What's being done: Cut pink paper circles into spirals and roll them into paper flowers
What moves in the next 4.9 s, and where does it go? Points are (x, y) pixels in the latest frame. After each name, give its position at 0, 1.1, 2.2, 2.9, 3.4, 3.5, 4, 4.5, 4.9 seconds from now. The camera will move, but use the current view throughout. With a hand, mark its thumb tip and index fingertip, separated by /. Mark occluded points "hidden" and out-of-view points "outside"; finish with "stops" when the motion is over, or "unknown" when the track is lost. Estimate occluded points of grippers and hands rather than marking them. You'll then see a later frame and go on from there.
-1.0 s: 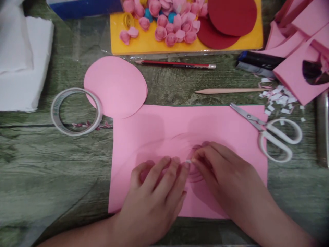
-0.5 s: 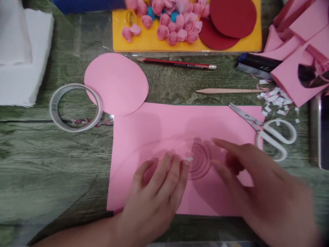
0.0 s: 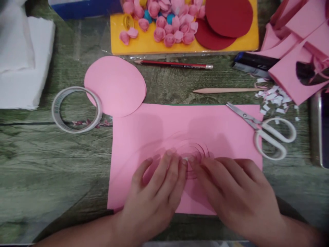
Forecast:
pink paper spiral: (188, 159) (189, 181) (180, 161) (202, 199) (205, 195) (206, 194) (204, 205) (203, 213) (204, 211)
left hand: (175, 188)/(185, 165) (191, 202)/(191, 176) (179, 145)/(179, 139) (228, 204)/(213, 172) (242, 194)/(229, 167) (238, 187)/(226, 159) (246, 195)/(230, 162) (239, 196)/(229, 164) (237, 193)/(227, 157)

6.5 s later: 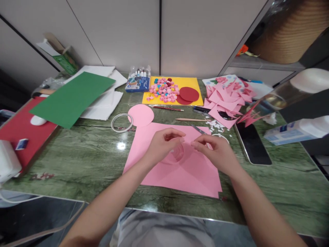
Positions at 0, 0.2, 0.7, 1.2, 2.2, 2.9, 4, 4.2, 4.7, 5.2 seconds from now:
right hand: (193, 143)/(194, 148) (191, 145)/(192, 149) (196, 141)/(192, 145) (190, 145)/(191, 145) (192, 144)/(191, 142) stops

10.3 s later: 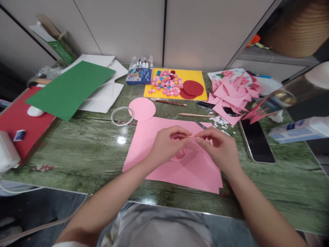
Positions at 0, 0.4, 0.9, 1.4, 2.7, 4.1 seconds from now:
left hand: (192, 139)/(192, 137) (191, 138)/(193, 138) (190, 140)/(194, 140) (185, 146)/(198, 143) (194, 153)/(199, 148) (193, 139)/(193, 127)
right hand: (196, 138)/(196, 139) (195, 139)/(198, 141) (194, 140)/(199, 143) (193, 142)/(197, 141) (189, 148)/(204, 149) (195, 139)/(198, 137)

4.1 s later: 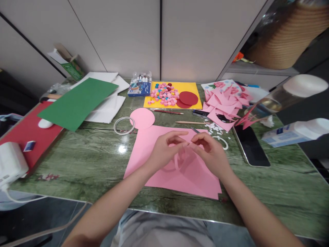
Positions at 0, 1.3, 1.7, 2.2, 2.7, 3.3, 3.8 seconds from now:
left hand: (188, 145)/(188, 134) (190, 149)/(189, 138) (191, 151)/(191, 141) (190, 148)/(188, 137) (194, 152)/(191, 141) (193, 154)/(191, 143) (189, 150)/(188, 139)
right hand: (191, 144)/(193, 143) (193, 145)/(193, 145) (190, 149)/(192, 151) (190, 148)/(183, 142) (188, 148)/(193, 150) (188, 150)/(193, 152) (190, 149)/(185, 145)

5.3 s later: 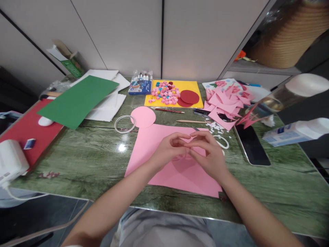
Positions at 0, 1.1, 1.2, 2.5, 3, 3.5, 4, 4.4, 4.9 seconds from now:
left hand: (191, 150)/(190, 139) (195, 156)/(195, 146) (195, 156)/(194, 145) (194, 151)/(192, 142) (191, 148)/(190, 139) (190, 146)/(188, 137) (195, 152)/(193, 142) (194, 152)/(192, 143) (190, 147)/(189, 138)
right hand: (189, 148)/(185, 146) (189, 151)/(195, 153) (189, 151)/(194, 153) (190, 148)/(194, 150) (189, 147)/(190, 147) (191, 145)/(186, 142) (190, 147)/(194, 149) (189, 148)/(194, 150) (190, 148)/(187, 145)

